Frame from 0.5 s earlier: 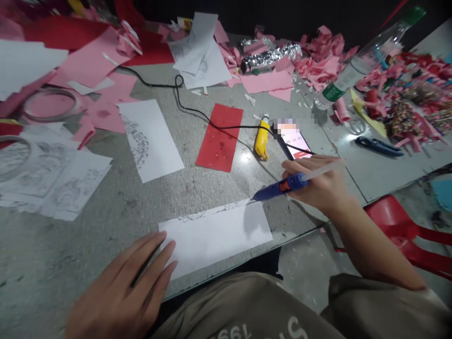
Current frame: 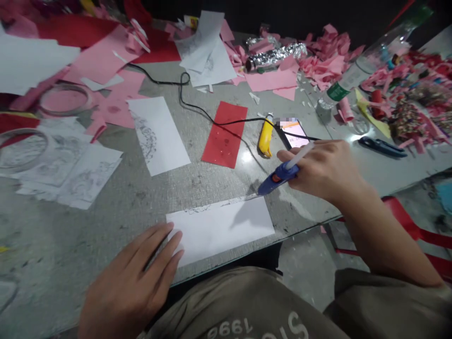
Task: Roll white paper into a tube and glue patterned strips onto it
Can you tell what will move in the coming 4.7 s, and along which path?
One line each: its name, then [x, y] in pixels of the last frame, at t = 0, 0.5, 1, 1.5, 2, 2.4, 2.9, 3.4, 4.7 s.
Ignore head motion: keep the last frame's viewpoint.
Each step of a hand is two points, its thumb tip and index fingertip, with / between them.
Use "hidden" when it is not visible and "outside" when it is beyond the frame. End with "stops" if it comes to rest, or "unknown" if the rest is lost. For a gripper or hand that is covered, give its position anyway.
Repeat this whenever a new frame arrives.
blue hot glue gun: [280, 176] [268, 112] [227, 104] [226, 111] stops
folded white paper sheet: [221, 230] [223, 225] [218, 231] [222, 229] [225, 233] [231, 232] [227, 232] [228, 233] [224, 223]
left hand: [177, 245]/[185, 232] [179, 249]/[184, 234] [174, 252]/[182, 238] [175, 251]/[182, 238] [182, 253]/[193, 240] [185, 262]/[193, 246] [186, 273]/[192, 254] [186, 286]/[193, 261] [175, 261]/[183, 246]
right hand: [298, 166]/[292, 167] [247, 129]/[263, 130] [226, 123]/[239, 122] [250, 123]/[245, 121] [268, 222]/[269, 206] [271, 223]/[270, 209] [277, 219]/[278, 220] [284, 218]/[284, 221] [274, 203]/[275, 202]

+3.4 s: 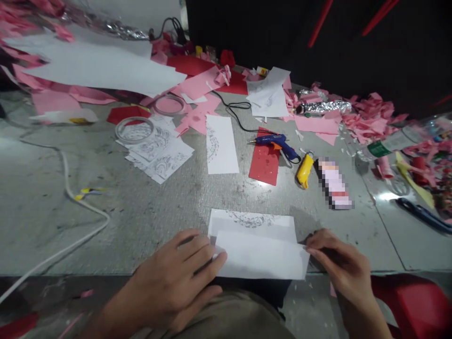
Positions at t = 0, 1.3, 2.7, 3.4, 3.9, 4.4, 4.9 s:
folded white paper sheet: [257, 247] [256, 236] [250, 235] [251, 241] [254, 240] [256, 241] [251, 239]
left hand: [219, 282]/[227, 261] [210, 255]/[219, 244] [218, 222]/[213, 213] [215, 219]/[216, 207] [220, 222]/[221, 215] [209, 222]/[210, 209] [214, 227]/[211, 231]
right hand: [311, 251]/[311, 253] [303, 233]/[305, 232] [284, 227]/[283, 213] [290, 228]/[289, 222] [291, 230]/[291, 224] [294, 235]/[297, 241] [287, 234]/[289, 243]

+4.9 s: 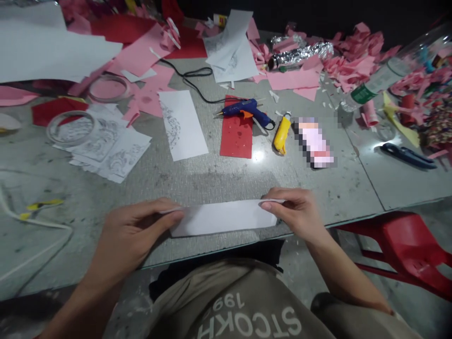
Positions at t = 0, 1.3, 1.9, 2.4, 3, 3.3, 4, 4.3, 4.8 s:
folded white paper sheet: [224, 217] [227, 219] [228, 225] [227, 226] [225, 222] [223, 222] [221, 223] [223, 225] [221, 240]
left hand: [182, 214]/[181, 218] [181, 213]/[184, 212] [188, 220]/[192, 225] [209, 214]/[209, 221] [210, 239]/[217, 219] [206, 238]/[219, 215] [205, 241]/[220, 216] [207, 244]/[222, 219] [207, 262]/[221, 246]
right hand: [260, 205]/[264, 213] [260, 209]/[261, 212] [261, 210]/[265, 215] [266, 206]/[266, 187] [226, 238]/[216, 218] [227, 238]/[217, 214] [230, 239]/[222, 219] [252, 231]/[246, 216] [258, 220]/[261, 216]

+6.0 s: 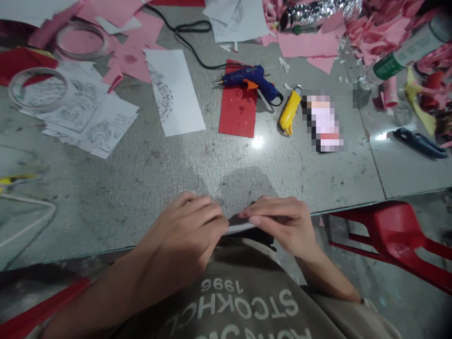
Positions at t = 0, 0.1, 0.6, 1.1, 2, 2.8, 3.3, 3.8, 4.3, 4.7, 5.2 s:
folded white paper sheet: [230, 229] [228, 232] [212, 222] [216, 209] [209, 196] [213, 195] stops
left hand: [220, 221]/[222, 236] [217, 222]/[220, 237] [207, 211]/[208, 216] [213, 192]/[215, 179] [221, 230]/[224, 208] [171, 160]/[185, 147] [177, 166]/[183, 156] [175, 159]/[185, 152] [202, 145]/[210, 156] [186, 124]/[194, 134] [203, 144]/[209, 149]
right hand: [251, 216]/[246, 218] [265, 202]/[261, 204] [255, 210]/[261, 179] [260, 202]/[263, 183] [272, 173]/[266, 177] [240, 75]/[219, 78] [229, 96]/[222, 100] [223, 101]/[224, 113] [221, 119]/[214, 127] [224, 138]/[217, 133] [223, 145]/[226, 142]

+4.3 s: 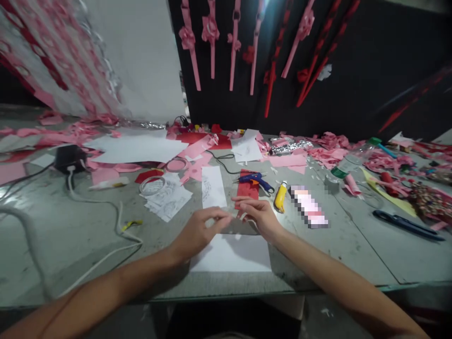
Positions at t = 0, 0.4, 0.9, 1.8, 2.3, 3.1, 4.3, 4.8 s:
left hand: [229, 217]/[231, 223] [221, 205]/[223, 210] [227, 216]/[230, 219] [231, 223]/[232, 225] [231, 225]/[232, 228] [233, 226]/[236, 223] [234, 234]/[230, 236] [232, 228]/[234, 229]
right hand: [238, 204]/[234, 207] [239, 213]/[235, 210] [238, 217]/[240, 215] [241, 218]/[238, 204] [237, 219]/[236, 207] [236, 229]/[230, 207] [235, 219]/[234, 222] [235, 219]/[233, 223]

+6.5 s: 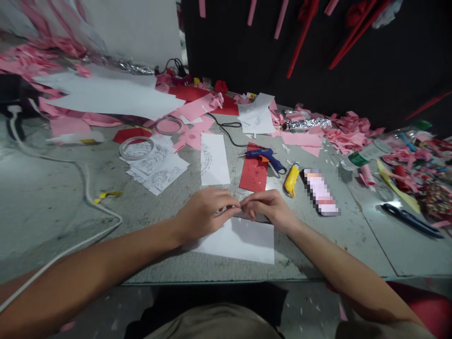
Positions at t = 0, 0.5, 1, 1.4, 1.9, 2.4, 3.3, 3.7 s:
left hand: [238, 209]/[238, 210] [238, 209]/[239, 210] [238, 208]/[239, 209] [238, 207]/[239, 209] [238, 207]/[239, 208] [236, 206]/[238, 208] [240, 205]/[242, 199] [237, 198]/[238, 196]
right hand: [245, 204]/[239, 206] [246, 207]/[240, 210] [245, 203]/[238, 206] [246, 204]/[239, 206] [246, 201]/[239, 204] [246, 201]/[238, 203] [244, 204]/[233, 204] [247, 208]/[231, 198]

